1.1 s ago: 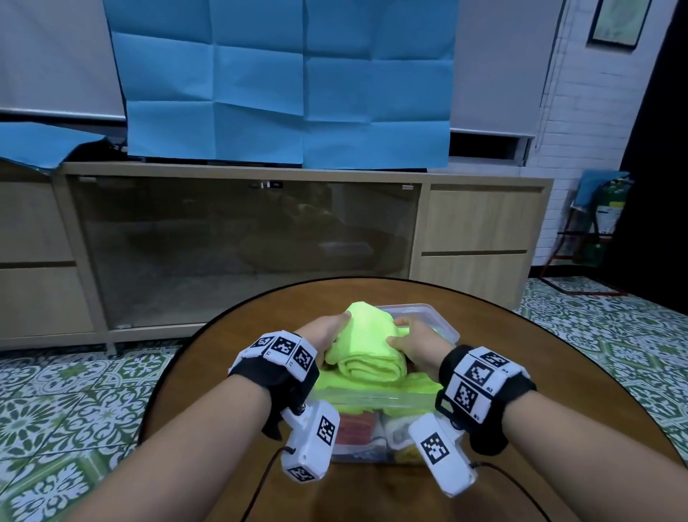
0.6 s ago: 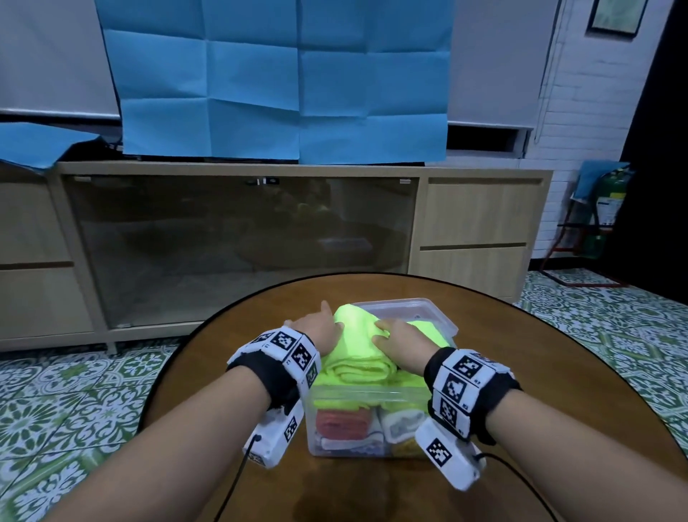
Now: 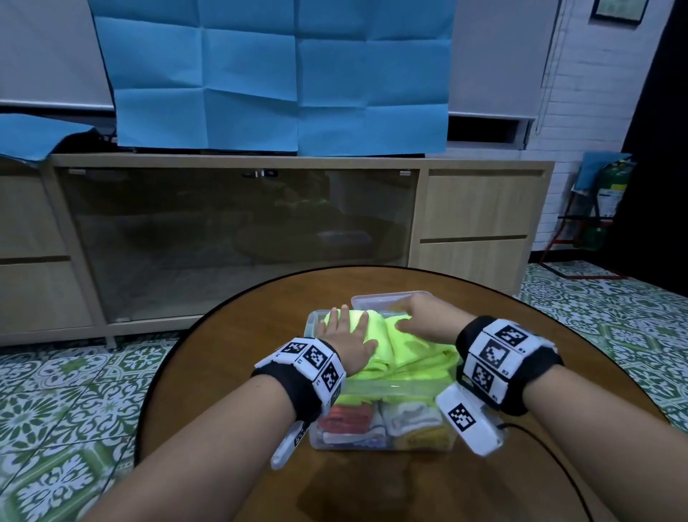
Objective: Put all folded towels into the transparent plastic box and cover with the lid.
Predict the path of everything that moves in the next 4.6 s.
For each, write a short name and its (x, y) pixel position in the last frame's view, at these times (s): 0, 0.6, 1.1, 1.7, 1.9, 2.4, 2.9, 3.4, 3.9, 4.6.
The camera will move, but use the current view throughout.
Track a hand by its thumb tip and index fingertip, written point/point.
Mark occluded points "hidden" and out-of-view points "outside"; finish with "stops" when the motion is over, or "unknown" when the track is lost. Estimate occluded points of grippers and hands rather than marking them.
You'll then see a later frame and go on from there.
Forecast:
neon yellow folded towel: (360, 342) (356, 354) (355, 346) (365, 331) (358, 326) (351, 324) (353, 328) (367, 343) stops
clear plastic lid with black handle: (391, 303) (391, 303) (391, 303) (391, 303) (391, 303) (419, 304) (500, 312) (511, 254) (410, 301) (384, 340)
left hand: (374, 341)/(362, 314) (383, 358)/(368, 324) (373, 347)/(355, 318) (414, 350)/(405, 322) (409, 400)/(408, 342) (412, 397)/(409, 344) (405, 334)/(396, 319) (421, 264)/(391, 240) (322, 278)/(326, 273) (301, 318)/(297, 321)
right hand: (396, 323)/(388, 311) (394, 370)/(404, 339) (384, 361)/(394, 333) (500, 307)/(496, 310) (476, 333)/(472, 336) (432, 333)/(436, 333) (534, 269)/(531, 272) (560, 171)/(542, 168) (447, 271)/(461, 262) (453, 330)/(448, 343)

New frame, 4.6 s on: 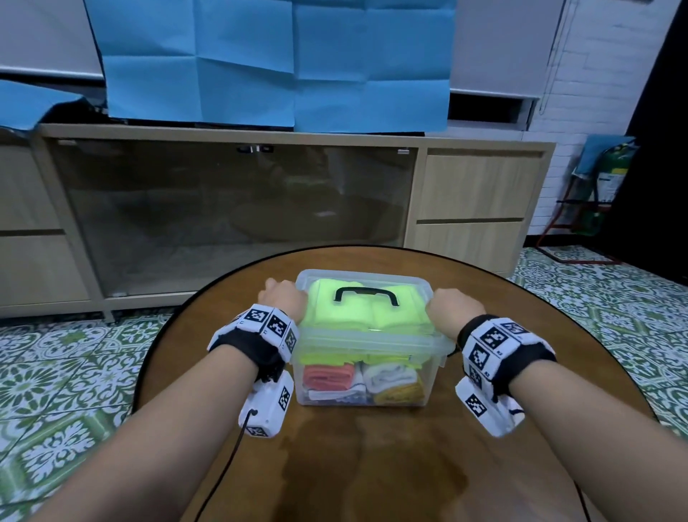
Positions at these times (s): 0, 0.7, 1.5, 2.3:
left hand: (293, 292)/(290, 295) (304, 299)/(301, 321) (288, 311)/(295, 316) (297, 302)/(297, 318)
right hand: (442, 305)/(436, 318) (422, 298)/(427, 322) (423, 310)/(432, 328) (421, 300)/(429, 299)

